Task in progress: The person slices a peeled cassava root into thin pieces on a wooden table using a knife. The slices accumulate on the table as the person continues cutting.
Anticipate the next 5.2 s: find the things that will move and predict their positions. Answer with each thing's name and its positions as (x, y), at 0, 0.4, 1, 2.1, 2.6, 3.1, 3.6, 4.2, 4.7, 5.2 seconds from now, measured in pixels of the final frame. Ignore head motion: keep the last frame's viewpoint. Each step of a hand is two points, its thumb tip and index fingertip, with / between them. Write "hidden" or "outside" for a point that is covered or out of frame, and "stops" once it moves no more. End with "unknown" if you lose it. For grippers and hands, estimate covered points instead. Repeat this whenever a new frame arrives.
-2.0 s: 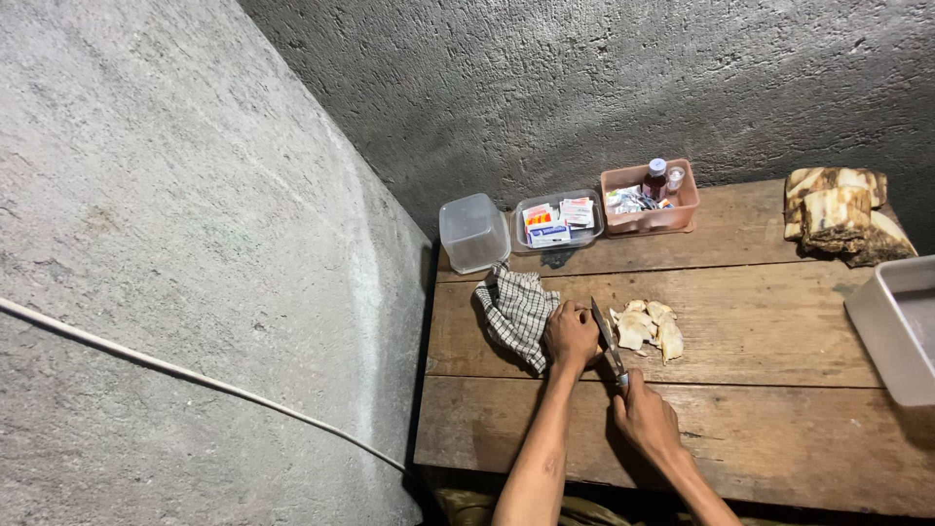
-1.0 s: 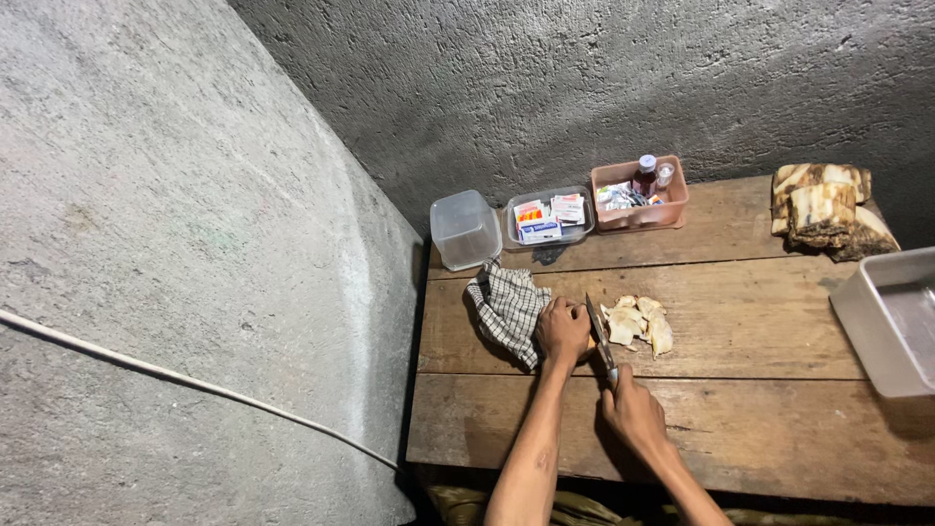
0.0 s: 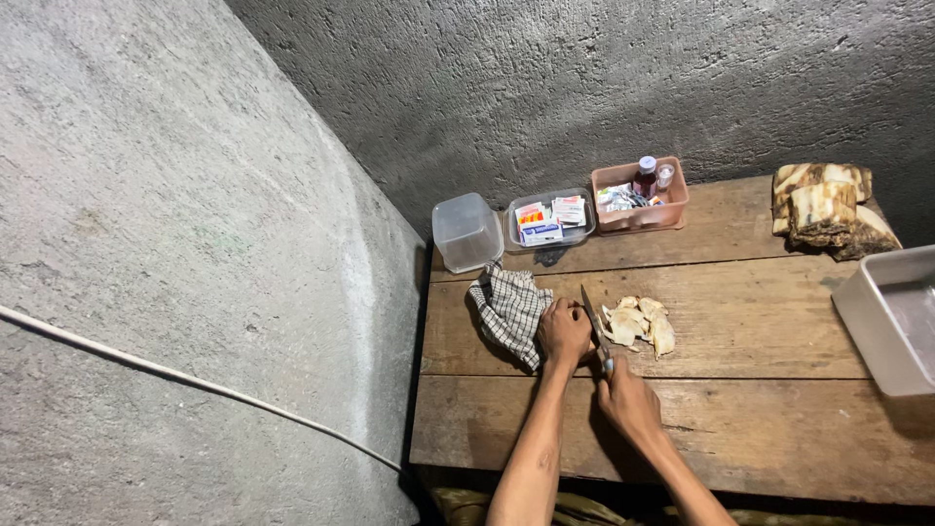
kitchen knife: (596, 330) (598, 332) (597, 322) (598, 324) (600, 334) (604, 343) (606, 353) (602, 334) (600, 324) (607, 344)
right hand: (603, 382)/(615, 365) (604, 385)/(618, 370) (605, 374)/(615, 357) (601, 372)/(615, 361) (605, 383)/(619, 373) (607, 390)/(621, 378) (610, 399)/(625, 392) (608, 383)/(618, 364) (602, 365)/(616, 356) (611, 389)/(624, 361)

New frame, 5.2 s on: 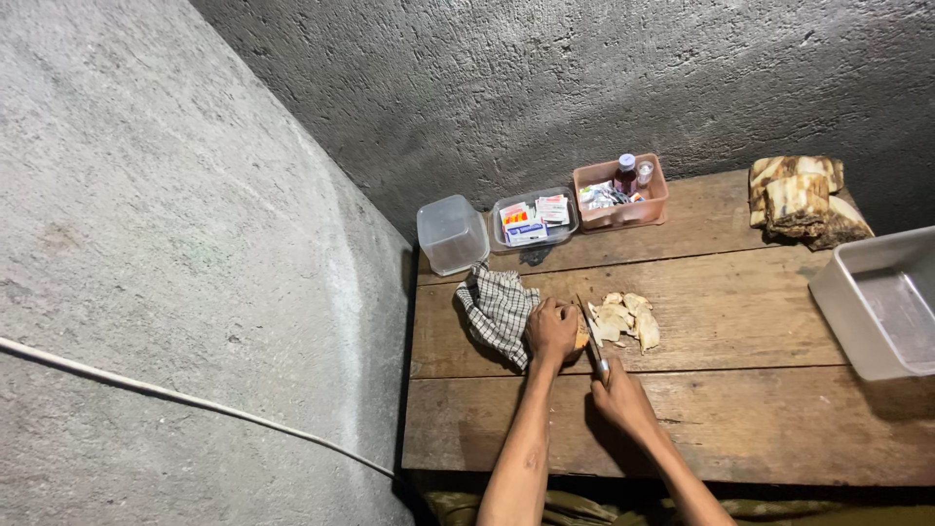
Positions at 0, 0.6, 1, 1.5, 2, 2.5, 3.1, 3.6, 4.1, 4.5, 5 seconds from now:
kitchen knife: (592, 339) (595, 350) (588, 332) (586, 320) (590, 337) (589, 344) (586, 331) (590, 326) (597, 341) (594, 328) (588, 319)
right hand: (597, 383)/(609, 355) (596, 393)/(609, 387) (592, 381)/(602, 372) (588, 366)/(598, 353) (593, 384)/(605, 374) (592, 386)/(606, 374) (591, 374)/(602, 354) (595, 368)/(605, 343) (599, 385)/(611, 382) (595, 373)/(604, 366) (591, 366)/(602, 359)

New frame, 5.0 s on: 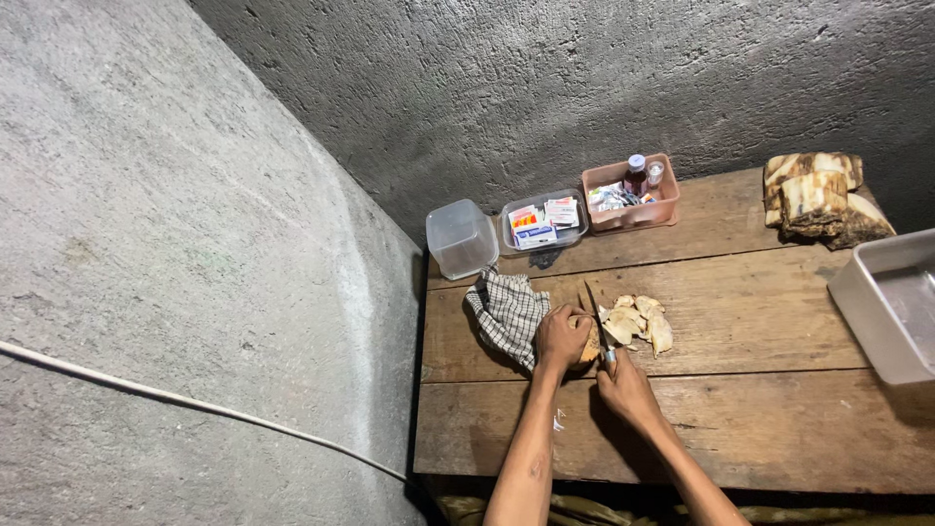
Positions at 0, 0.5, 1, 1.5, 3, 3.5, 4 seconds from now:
kitchen knife: (599, 324) (598, 330) (613, 360) (607, 353) (615, 364) (606, 354) (597, 330)
right hand: (602, 372)/(614, 365) (601, 374)/(613, 365) (617, 406)/(631, 403) (612, 401)/(626, 399) (626, 407)/(636, 394) (611, 401)/(623, 393) (597, 377)/(610, 369)

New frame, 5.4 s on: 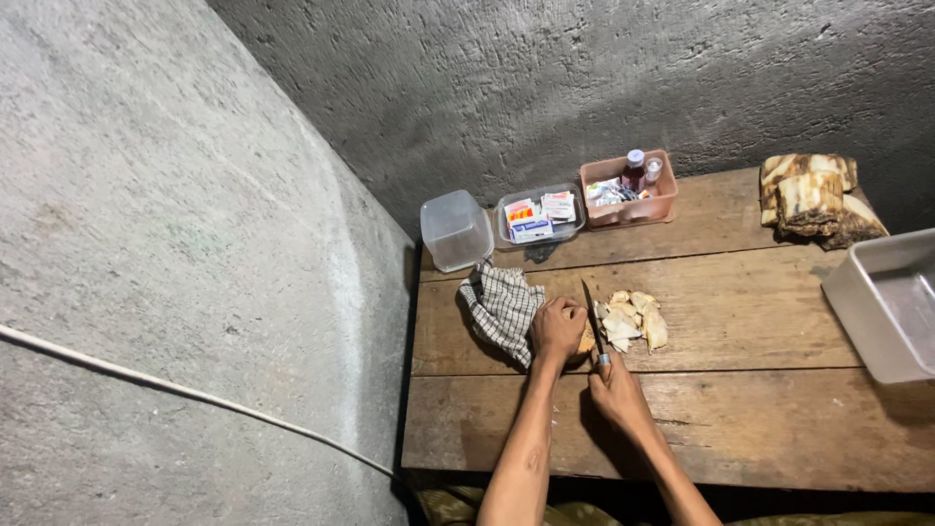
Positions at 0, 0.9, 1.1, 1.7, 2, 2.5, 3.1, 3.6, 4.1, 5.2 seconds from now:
kitchen knife: (595, 324) (596, 332) (601, 339) (600, 343) (591, 318) (594, 321) (598, 333) (606, 336) (593, 331) (593, 316)
right hand: (597, 375)/(605, 367) (600, 381)/(610, 373) (598, 384)/(610, 374) (598, 388)/(614, 381) (590, 361)/(608, 352) (596, 366)/(607, 360) (599, 377)/(607, 368) (611, 382)/(624, 372) (599, 383)/(614, 370) (597, 364)/(610, 350)

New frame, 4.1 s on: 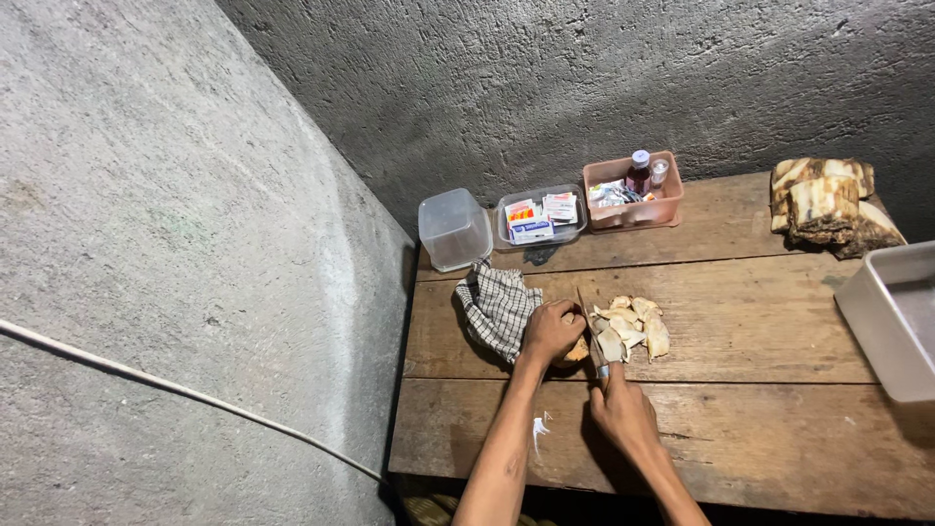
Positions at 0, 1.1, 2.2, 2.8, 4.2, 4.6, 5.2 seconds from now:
kitchen knife: (592, 336) (592, 321) (614, 362) (596, 336) (597, 325) (593, 310) (600, 333)
right hand: (596, 390)/(612, 378) (595, 371)/(608, 357) (616, 409)/(633, 405) (599, 381)/(612, 373) (595, 375)/(608, 367) (592, 356)/(606, 348) (597, 386)/(610, 378)

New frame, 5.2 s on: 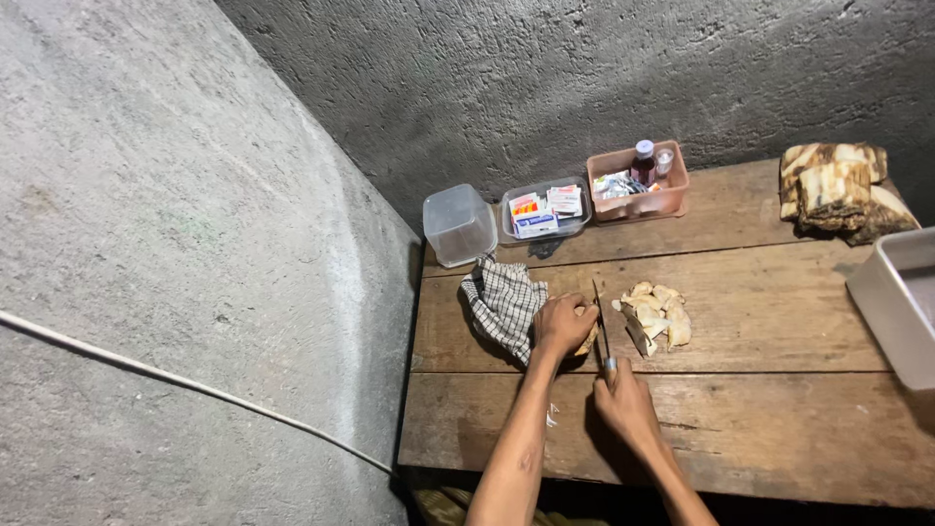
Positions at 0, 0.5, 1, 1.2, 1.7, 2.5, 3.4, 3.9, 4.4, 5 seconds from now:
kitchen knife: (603, 327) (598, 308) (596, 315) (593, 305) (599, 324) (594, 306) (603, 344) (602, 319) (600, 320) (598, 308)
right hand: (600, 380)/(613, 372) (594, 351)/(605, 343) (595, 367)/(609, 357) (591, 349)/(606, 339) (598, 372)/(609, 363) (592, 351)/(608, 342) (601, 393)/(614, 390) (599, 370)/(609, 368) (598, 368)/(610, 360) (596, 356)/(606, 348)

